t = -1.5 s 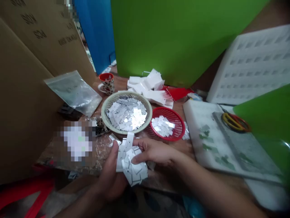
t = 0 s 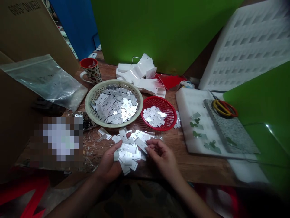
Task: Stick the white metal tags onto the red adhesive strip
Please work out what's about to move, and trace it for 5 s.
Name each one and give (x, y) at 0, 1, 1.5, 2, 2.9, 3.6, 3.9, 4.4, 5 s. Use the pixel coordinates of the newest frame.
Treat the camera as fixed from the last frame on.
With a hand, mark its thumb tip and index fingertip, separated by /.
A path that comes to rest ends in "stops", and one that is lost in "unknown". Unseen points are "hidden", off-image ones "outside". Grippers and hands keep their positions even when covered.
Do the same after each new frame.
white metal tag: hidden hidden hidden hidden hidden hidden hidden (140, 138) (148, 135)
left hand: (124, 140)/(128, 133) (124, 140)/(128, 132) (126, 141)/(128, 134) (128, 141)/(133, 135) (125, 141)/(131, 136) (124, 140)/(132, 136) (125, 139)/(140, 141) (127, 139)/(139, 140) (127, 138)/(137, 137)
right hand: (146, 147)/(146, 144) (150, 148)/(148, 145) (154, 143)/(152, 138) (139, 144)/(136, 139) (132, 158)/(132, 152) (138, 141)/(135, 138) (131, 143)/(130, 140) (145, 141)/(143, 139) (153, 133)/(150, 132)

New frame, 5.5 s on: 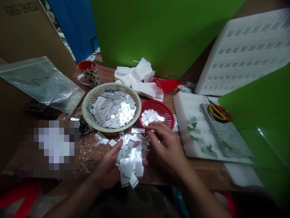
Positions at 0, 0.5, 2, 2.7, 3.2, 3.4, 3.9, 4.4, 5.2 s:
handful of white metal tags: (130, 163) (128, 166) (129, 172) (127, 166) (127, 168) (127, 169) (125, 170) (126, 166) (127, 168)
white metal tag: hidden (136, 143) (127, 152) (143, 136) hidden hidden hidden hidden hidden
white metal tag: hidden hidden hidden hidden hidden hidden (130, 152) (139, 143) hidden
left hand: (126, 141)/(139, 141) (125, 143)/(137, 142) (123, 141)/(141, 148) (129, 145)/(138, 144) (125, 141)/(140, 145) (125, 142)/(140, 147) (125, 141)/(140, 143) (123, 140)/(137, 142) (126, 142)/(140, 144)
right hand: (151, 132)/(145, 128) (148, 145)/(146, 141) (139, 153)/(134, 152) (156, 138)/(152, 136) (126, 163)/(125, 149) (128, 158)/(127, 149) (131, 160)/(129, 158) (150, 147)/(147, 145) (132, 150)/(138, 155)

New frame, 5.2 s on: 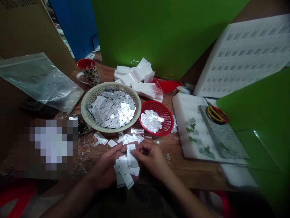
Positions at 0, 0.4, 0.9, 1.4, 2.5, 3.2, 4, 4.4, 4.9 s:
handful of white metal tags: (126, 170) (125, 167) (125, 167) (122, 172) (123, 171) (121, 168) (117, 166) stops
white metal tag: (131, 154) (156, 126) hidden hidden hidden hidden hidden hidden hidden
white metal tag: hidden hidden (130, 143) (129, 143) (136, 146) (142, 141) hidden hidden hidden
white metal tag: hidden hidden hidden (126, 170) (131, 167) (129, 161) (131, 150) (136, 142) (134, 153)
left hand: (126, 143)/(139, 145) (123, 141)/(135, 141) (125, 141)/(136, 140) (125, 155)/(130, 138) (127, 161)/(134, 146) (125, 156)/(130, 139) (123, 146)/(127, 134) stops
right hand: (132, 151)/(137, 156) (159, 122)/(159, 126) (130, 148)/(134, 152) (135, 144)/(131, 141) (144, 142)/(142, 140) (152, 144)/(148, 145) (138, 145)/(140, 152) (147, 144)/(145, 142) (151, 161)/(143, 154)

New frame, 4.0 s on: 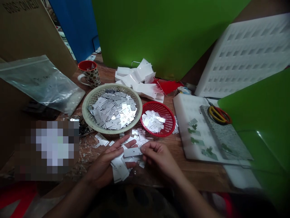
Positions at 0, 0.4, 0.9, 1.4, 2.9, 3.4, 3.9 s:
handful of white metal tags: (119, 168) (118, 166) (119, 167) (120, 165) (109, 161) (119, 159) (119, 158)
white metal tag: (133, 152) (138, 144) (136, 155) hidden hidden hidden hidden
white metal tag: hidden hidden hidden hidden hidden (123, 154) (133, 146)
left hand: (125, 147)/(129, 136) (124, 147)/(129, 137) (125, 148)/(130, 138) (121, 139)/(133, 138) (113, 147)/(116, 137) (119, 143)/(125, 133) (123, 150)/(124, 135)
right hand: (140, 146)/(142, 153) (148, 145)/(146, 144) (153, 163)/(145, 156) (142, 150)/(134, 142) (143, 144)/(138, 140) (127, 154)/(130, 160) (142, 147)/(138, 149)

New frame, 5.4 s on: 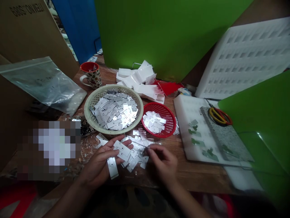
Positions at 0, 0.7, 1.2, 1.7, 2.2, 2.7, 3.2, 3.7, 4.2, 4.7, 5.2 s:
handful of white metal tags: (117, 159) (117, 159) (116, 157) (117, 165) (118, 166) (119, 164) (119, 163) (118, 164) (119, 165) (117, 166) (114, 159)
white metal tag: (122, 150) (122, 150) (120, 148) (127, 148) (131, 150) (137, 147) (134, 146) (129, 151) (129, 153) (158, 129) hidden
left hand: (122, 149)/(123, 135) (123, 149)/(124, 136) (119, 148)/(119, 134) (124, 146)/(127, 135) (126, 149)/(129, 137) (124, 145)/(129, 136) (124, 145)/(129, 136) (124, 145)/(129, 137) (125, 146)/(130, 138) (118, 138)/(129, 136) (116, 139)/(121, 137)
right hand: (150, 150)/(150, 147) (149, 144)/(151, 146) (147, 145)/(148, 144) (132, 151)/(136, 154) (143, 155)/(139, 150) (145, 147)/(146, 143) (142, 149)/(143, 143) (143, 154)/(139, 152) (135, 151)/(138, 160) (162, 132)/(162, 134) (167, 139)/(167, 135)

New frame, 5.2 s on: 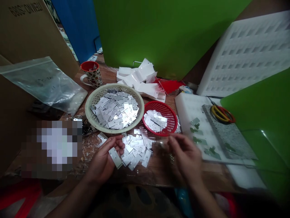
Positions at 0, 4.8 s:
left hand: (118, 138)/(122, 136) (107, 127)/(104, 122)
right hand: (169, 138)/(169, 134) (165, 144)/(163, 143)

